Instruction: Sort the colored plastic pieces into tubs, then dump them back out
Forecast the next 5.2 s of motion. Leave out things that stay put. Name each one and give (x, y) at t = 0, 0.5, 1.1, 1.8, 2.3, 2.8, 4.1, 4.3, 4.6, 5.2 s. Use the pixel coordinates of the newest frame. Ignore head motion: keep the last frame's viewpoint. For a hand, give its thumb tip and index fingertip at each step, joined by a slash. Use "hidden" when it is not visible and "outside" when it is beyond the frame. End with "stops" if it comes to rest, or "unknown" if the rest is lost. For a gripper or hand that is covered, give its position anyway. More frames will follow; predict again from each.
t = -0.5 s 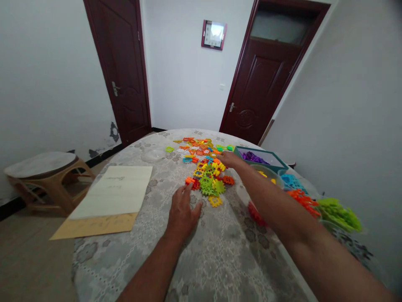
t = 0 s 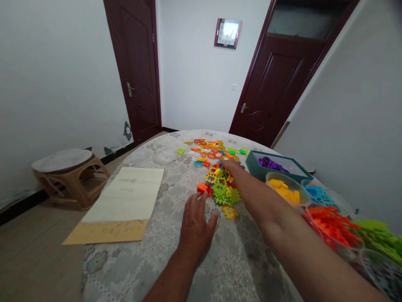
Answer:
pile of mixed colored plastic pieces: (220, 185) (220, 186) (219, 207) (225, 228) (226, 231) (221, 229) (224, 230) (224, 237) (226, 255) (225, 249)
blue square gear piece: (199, 163) (199, 163) (199, 163) (199, 163) (199, 163) (197, 164) (197, 181) (198, 191) (203, 203) (210, 202)
left hand: (212, 213)/(207, 193) (212, 213)/(206, 193) (216, 219)/(211, 198) (217, 216)/(212, 204) (212, 211)/(207, 202) (210, 212)/(205, 202) (207, 206)/(194, 191) (206, 204)/(194, 191) (207, 205)/(200, 196) (210, 207)/(209, 202)
right hand: (221, 159)/(230, 163) (222, 164)/(229, 162) (223, 184)/(224, 181) (231, 208)/(232, 200) (217, 183)/(217, 179) (195, 165)/(198, 160) (199, 187)/(197, 178) (203, 196)/(199, 186) (212, 212)/(206, 206) (223, 178)/(225, 177)

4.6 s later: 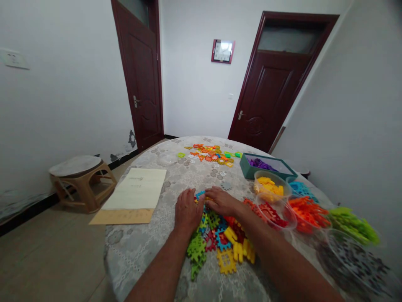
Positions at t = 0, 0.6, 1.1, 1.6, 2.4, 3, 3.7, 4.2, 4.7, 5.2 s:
pile of mixed colored plastic pieces: (217, 235) (217, 234) (216, 237) (217, 232) (210, 208) (212, 209) (215, 206) stops
lime green block: hidden hidden hidden hidden hidden hidden (245, 224) (245, 218) (246, 211) (312, 184)
yellow waffle block: hidden hidden hidden hidden hidden hidden (237, 233) (236, 230) (231, 220) (227, 216)
left hand: (202, 197)/(197, 191) (204, 198)/(204, 195) (203, 198)/(203, 194) (203, 213)/(199, 197) (213, 222)/(206, 209) (222, 258)/(218, 220) (233, 238)/(235, 220) (236, 238)/(235, 224) (229, 227)/(234, 218) (227, 223)/(230, 212)
right hand: (206, 202)/(202, 199) (218, 177)/(220, 176) (216, 199)/(217, 198) (251, 295)/(244, 246) (221, 233)/(220, 215) (243, 227)/(235, 219) (246, 233)/(239, 221) (246, 221)/(243, 221) (254, 210)/(249, 210) (329, 196)/(321, 191)

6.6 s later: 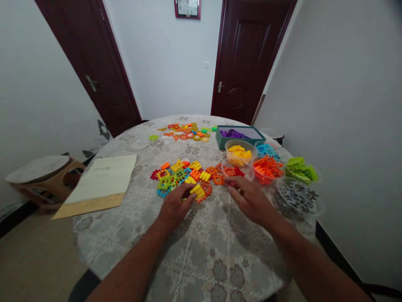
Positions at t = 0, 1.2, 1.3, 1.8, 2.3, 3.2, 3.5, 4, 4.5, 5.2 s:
yellow waffle block: (198, 192) (212, 197) (212, 198) (206, 206) (235, 150) hidden hidden hidden hidden hidden
yellow waffle block: (205, 176) (205, 176) (205, 176) (205, 176) (205, 176) (204, 177) (196, 182) (191, 184) (188, 187) (213, 161)
left hand: (195, 195)/(196, 188) (195, 198)/(195, 192) (195, 196)/(194, 194) (203, 203)/(202, 207) (179, 186)/(181, 185) (187, 194)/(190, 182) (185, 194)/(188, 185) (185, 194)/(186, 188) (182, 190)/(186, 188) (174, 184)/(176, 179)
right hand: (229, 189)/(224, 182) (215, 201)/(210, 197) (215, 202)/(211, 199) (208, 212)/(205, 200) (239, 152)/(237, 145) (205, 181)/(201, 172) (197, 185)/(193, 180) (193, 187)/(190, 182) (190, 190)/(186, 181) (212, 166)/(209, 161)

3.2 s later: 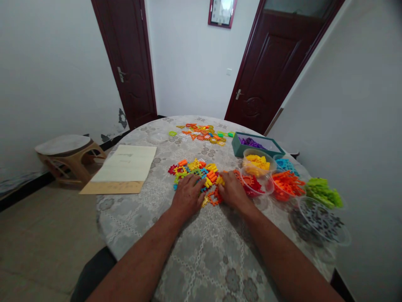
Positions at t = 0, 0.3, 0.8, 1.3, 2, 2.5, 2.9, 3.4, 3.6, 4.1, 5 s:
yellow waffle block: (220, 180) (214, 183) (209, 185) (206, 187) (235, 166) (257, 159) hidden hidden hidden hidden hidden
orange waffle block: hidden hidden hidden hidden (212, 176) (212, 176) (212, 176) (212, 176) (213, 180) (217, 180) (193, 179)
left hand: (203, 194)/(207, 182) (201, 193)/(205, 185) (201, 193)/(203, 187) (200, 189)/(203, 187) (194, 181)/(197, 177) (188, 177)/(189, 172) (184, 176)/(186, 172) (190, 182)/(190, 178) (195, 186)/(196, 180) (189, 184)/(195, 178) (193, 180)/(193, 178)
right hand: (221, 184)/(218, 175) (215, 187)/(211, 181) (211, 188)/(208, 182) (207, 190)/(203, 181) (235, 170)/(232, 165) (264, 155)/(263, 148) (238, 172)/(233, 167) (214, 186)/(210, 175) (213, 187)/(209, 180) (221, 186)/(219, 175) (213, 172)/(209, 163)

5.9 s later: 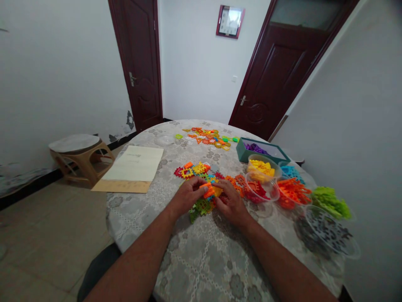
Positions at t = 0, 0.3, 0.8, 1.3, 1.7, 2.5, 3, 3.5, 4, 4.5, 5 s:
pile of mixed colored plastic pieces: (202, 186) (202, 186) (202, 186) (202, 186) (202, 186) (202, 186) (202, 186) (202, 186) (202, 186) (202, 186) (212, 182)
orange waffle block: (208, 190) (204, 186) (208, 188) (209, 189) (206, 185) (214, 191) (271, 173) hidden hidden hidden hidden
yellow waffle block: (217, 190) (222, 187) (220, 191) (224, 189) (251, 168) hidden hidden hidden hidden hidden hidden
left hand: (210, 188)/(208, 188) (205, 182)/(202, 181) (210, 188)/(206, 184) (211, 187)/(212, 183) (208, 185)/(209, 178) (214, 194)/(212, 188) (212, 190)/(209, 189) (210, 187)/(206, 186) (199, 178)/(197, 176) (199, 222)/(197, 195) (208, 207)/(211, 193)
right hand: (217, 198)/(213, 185) (219, 192)/(220, 178) (213, 197)/(216, 187) (219, 193)/(218, 184) (246, 172)/(245, 163) (230, 190)/(226, 181) (272, 179)/(270, 172) unknown

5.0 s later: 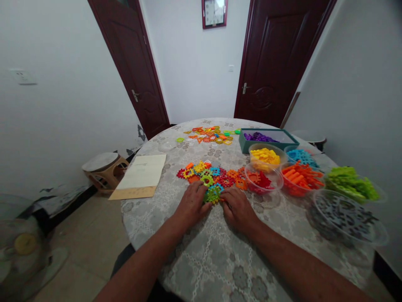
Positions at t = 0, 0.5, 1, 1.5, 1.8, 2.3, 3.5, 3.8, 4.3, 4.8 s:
bunch of green gear pieces: hidden (220, 189) (227, 191) (229, 191) (226, 190) (224, 195) (224, 198) (221, 201) (230, 190) (395, 161)
green gear piece: hidden hidden hidden hidden hidden hidden (195, 212) (195, 210) (196, 207) (195, 204)
left hand: (209, 204)/(210, 190) (215, 196)/(221, 191) (214, 194)/(212, 183) (208, 196)/(207, 192) (214, 197)/(213, 188) (217, 198)/(216, 184) (202, 183)/(201, 179) (213, 199)/(216, 198) (201, 210)/(198, 207) (196, 209)/(196, 205)
right hand: (224, 203)/(218, 199) (225, 199)/(224, 192) (230, 193)/(226, 185) (232, 191)/(229, 184) (231, 192)/(228, 184) (227, 195)/(226, 191) (227, 198)/(226, 194) (225, 202)/(222, 194) (232, 196)/(231, 187) (393, 163)/(400, 157)

